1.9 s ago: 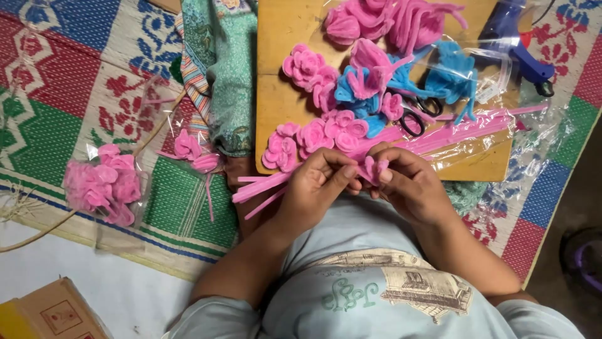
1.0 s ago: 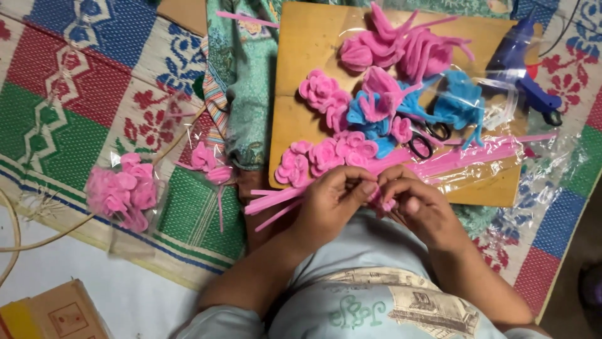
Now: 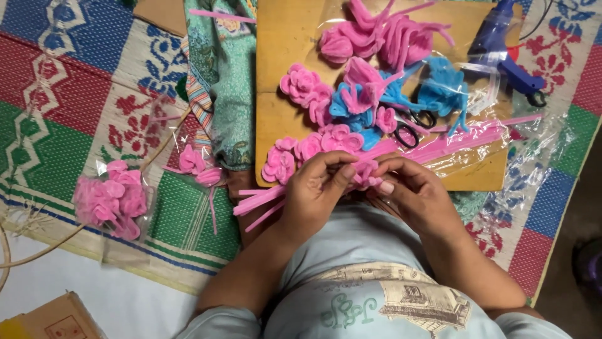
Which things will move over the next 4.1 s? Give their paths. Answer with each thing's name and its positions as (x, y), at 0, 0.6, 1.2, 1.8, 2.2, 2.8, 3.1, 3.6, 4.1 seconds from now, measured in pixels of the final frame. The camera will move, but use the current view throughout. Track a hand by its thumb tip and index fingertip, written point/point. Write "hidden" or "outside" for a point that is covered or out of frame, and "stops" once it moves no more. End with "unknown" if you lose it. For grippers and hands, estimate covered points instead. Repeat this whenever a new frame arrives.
pink pipe-cleaner flower piece: (365, 174) (372, 179) (371, 182) (373, 185) (373, 181) (375, 182) (380, 176) (382, 186) (380, 186)
left hand: (355, 169)/(358, 160) (373, 184)/(373, 162) (361, 186)/(363, 172) (368, 184)/(370, 165) (361, 178)/(363, 161) (360, 180)/(365, 160) (367, 186)/(375, 166) (373, 190)/(376, 166) (372, 191)/(374, 163)
right hand: (380, 187)/(375, 174) (375, 184)/(376, 173) (376, 185)/(377, 177) (384, 191)/(381, 186) (383, 200)/(382, 169) (382, 196)/(379, 174) (398, 167)/(396, 159) (382, 179)/(382, 164) (382, 184)/(384, 170)

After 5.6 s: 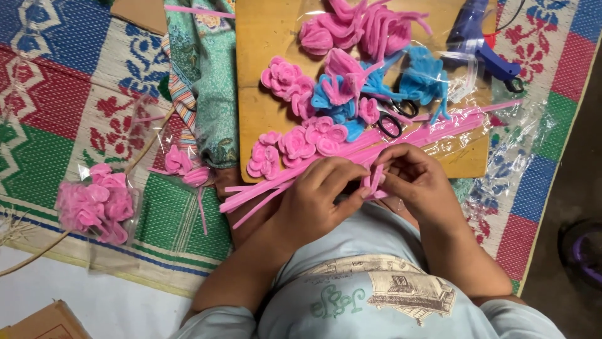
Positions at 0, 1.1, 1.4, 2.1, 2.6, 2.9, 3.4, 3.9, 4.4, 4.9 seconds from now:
pink pipe-cleaner flower piece: (373, 182) (364, 176) (365, 172) (369, 174) (370, 176) (378, 171) stops
left hand: (371, 188)/(369, 172) (359, 168)/(364, 161) (359, 165)/(364, 159) (364, 163)/(366, 159) (364, 160)/(366, 147) (366, 175)/(364, 156) (369, 169)/(364, 167) (365, 167)/(359, 168) (363, 169)/(360, 171) (363, 166)/(364, 161)
right hand: (373, 180)/(377, 161) (370, 184)/(371, 173) (369, 185)/(372, 174) (359, 178)/(363, 165) (367, 178)/(360, 168) (372, 170)/(370, 158) (373, 172)/(374, 164) (365, 173)/(367, 162) (374, 172)/(375, 159) (373, 161)/(372, 157)

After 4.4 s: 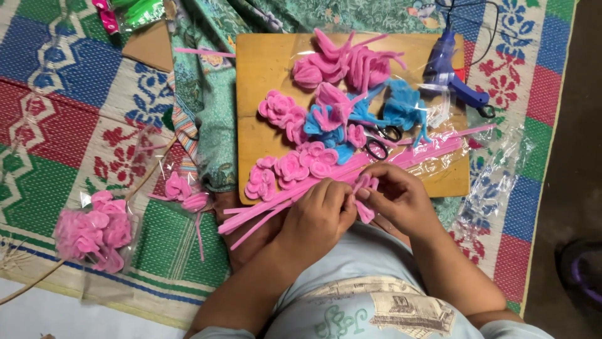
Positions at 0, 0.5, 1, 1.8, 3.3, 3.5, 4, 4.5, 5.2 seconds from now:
pink pipe-cleaner flower piece: (364, 194) (362, 193) (361, 189) (369, 186) (374, 181) (375, 182) (377, 184) (375, 186) (380, 194)
left hand: (350, 192)/(348, 194) (350, 190)/(350, 185) (347, 186)/(350, 184) (356, 176)/(360, 179) (367, 177)/(367, 172) (370, 177)/(367, 172) (373, 177)/(374, 175) (370, 180)/(371, 177) (376, 182)/(378, 177)
right hand: (361, 196)/(362, 184) (360, 186)/(359, 182) (360, 184)/(359, 182) (366, 183)/(360, 186) (375, 178)/(376, 177) (373, 177)/(375, 176) (375, 184)/(378, 182) (379, 185)/(379, 177) (380, 185)/(380, 176)

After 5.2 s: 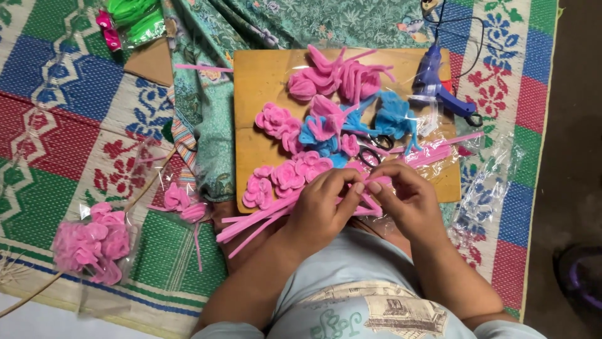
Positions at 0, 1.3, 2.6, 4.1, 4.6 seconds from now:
pink pipe-cleaner flower piece: (369, 195) (372, 189) (379, 193) (378, 183) (374, 182)
right hand: (369, 188)/(369, 179) (372, 190)/(368, 183) (369, 203)/(373, 181) (373, 183)/(374, 183) (374, 182)/(376, 178)

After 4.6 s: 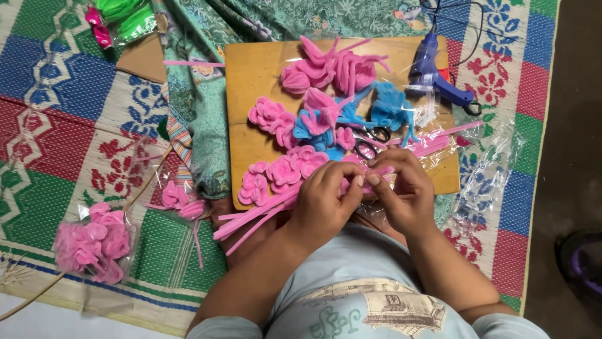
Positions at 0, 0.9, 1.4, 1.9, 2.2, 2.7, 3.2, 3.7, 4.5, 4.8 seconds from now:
left hand: (361, 175)/(362, 172) (358, 172)/(354, 166) (358, 182)/(357, 179) (354, 178)/(356, 173) (356, 181)/(356, 176) (352, 178)/(357, 177) (357, 176)/(359, 173) (349, 172)/(349, 167) (344, 170)/(347, 165) (349, 176)/(349, 161)
right hand: (368, 177)/(370, 173) (379, 163)/(376, 164) (380, 164)/(377, 165) (375, 168)/(376, 167) (367, 172)/(372, 168) (363, 175)/(363, 174) (365, 169)/(366, 168) (360, 172)/(363, 164) (366, 168)/(366, 167) (365, 171)/(366, 170)

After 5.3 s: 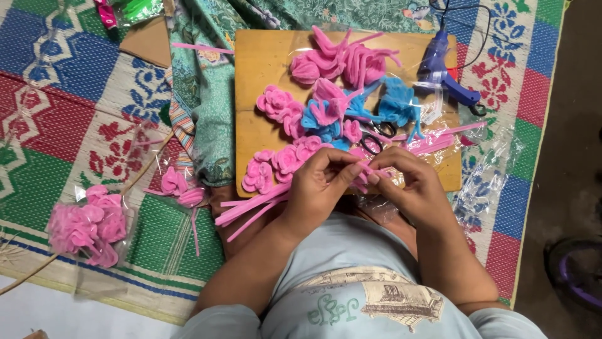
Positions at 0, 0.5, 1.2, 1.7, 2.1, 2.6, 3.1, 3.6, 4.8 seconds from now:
left hand: (368, 166)/(366, 158) (356, 164)/(359, 151) (345, 174)/(354, 167) (366, 174)/(368, 162) (363, 167)/(363, 163) (362, 168)/(364, 163) (362, 169)/(365, 173) (365, 168)/(370, 174) (369, 173)/(369, 166)
right hand: (370, 180)/(367, 172) (375, 168)/(374, 143) (383, 155)/(391, 145) (378, 165)/(381, 153) (367, 176)/(373, 156) (376, 165)/(385, 152) (381, 160)/(390, 144) (373, 165)/(374, 158) (371, 173)/(373, 169)

